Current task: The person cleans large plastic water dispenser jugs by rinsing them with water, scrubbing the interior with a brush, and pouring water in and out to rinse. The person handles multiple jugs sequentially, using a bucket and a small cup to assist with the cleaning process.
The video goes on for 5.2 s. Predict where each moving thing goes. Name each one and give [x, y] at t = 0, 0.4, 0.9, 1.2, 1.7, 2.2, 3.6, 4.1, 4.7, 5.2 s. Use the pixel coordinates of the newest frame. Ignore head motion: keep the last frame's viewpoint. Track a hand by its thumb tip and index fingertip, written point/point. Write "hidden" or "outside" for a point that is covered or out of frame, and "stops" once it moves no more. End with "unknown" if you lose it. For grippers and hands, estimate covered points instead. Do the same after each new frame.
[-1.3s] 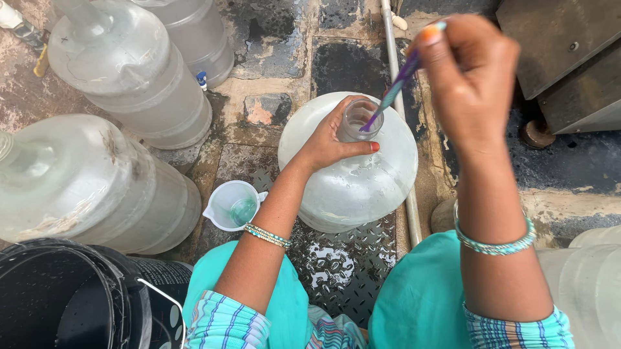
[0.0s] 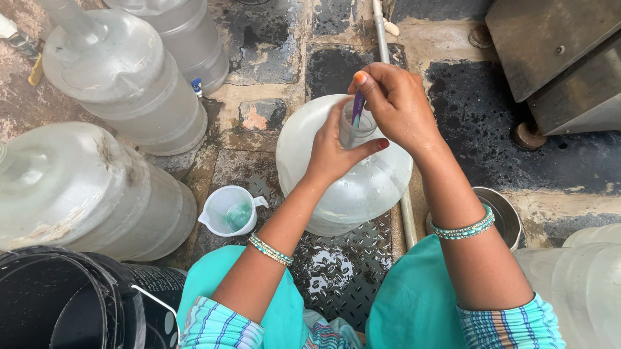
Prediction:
purple and teal brush: [357, 110] [365, 122] [373, 109] [364, 118] [375, 114] [366, 121] [369, 124] [352, 115] [357, 120] [361, 114]
left hand: [383, 139]/[351, 96] [375, 159]/[363, 109] [377, 159]/[371, 113] [378, 160]/[367, 107] [372, 183]/[348, 98] [361, 180]/[346, 124] [379, 162]/[349, 115] [356, 156]/[351, 106] [362, 156]/[354, 106] [361, 155]/[353, 104]
right hand: [357, 75]/[360, 90] [356, 84]/[361, 98] [379, 57]/[380, 79] [366, 73]/[370, 92] [383, 63]/[384, 83] [357, 90]/[365, 102] [356, 87]/[362, 106] [352, 97]/[351, 103] [340, 82]/[351, 96] [365, 68]/[364, 92]

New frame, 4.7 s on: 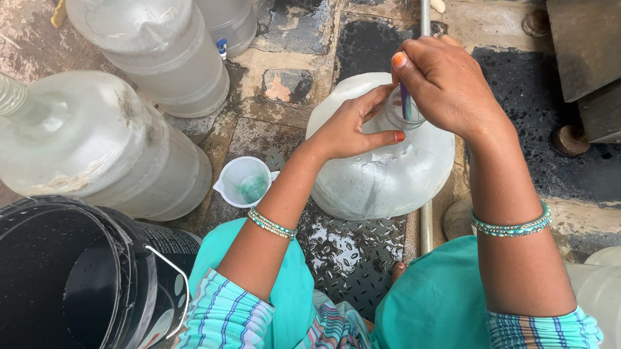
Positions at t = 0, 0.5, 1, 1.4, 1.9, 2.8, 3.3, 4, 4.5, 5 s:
large clear plastic water jug: [379, 155] [375, 156] [379, 155] [376, 157] [377, 156] [380, 149] [381, 158] [382, 169] stops
purple and teal brush: [406, 102] [409, 96] [405, 97] [469, 81] [473, 78] hidden hidden [410, 119] [412, 108] [411, 98]
left hand: [402, 141]/[400, 86] [401, 140]/[399, 85] [399, 137]/[399, 84] [398, 138]/[397, 85] [397, 136]/[396, 83] [400, 131]/[397, 80] [413, 136]/[398, 96] outside/[312, 336] outside [344, 156]/[320, 107]
right hand: [396, 56]/[402, 74] [424, 44]/[416, 72] [402, 57]/[407, 78] [526, 13]/[502, 48] [539, 25]/[513, 54] unknown

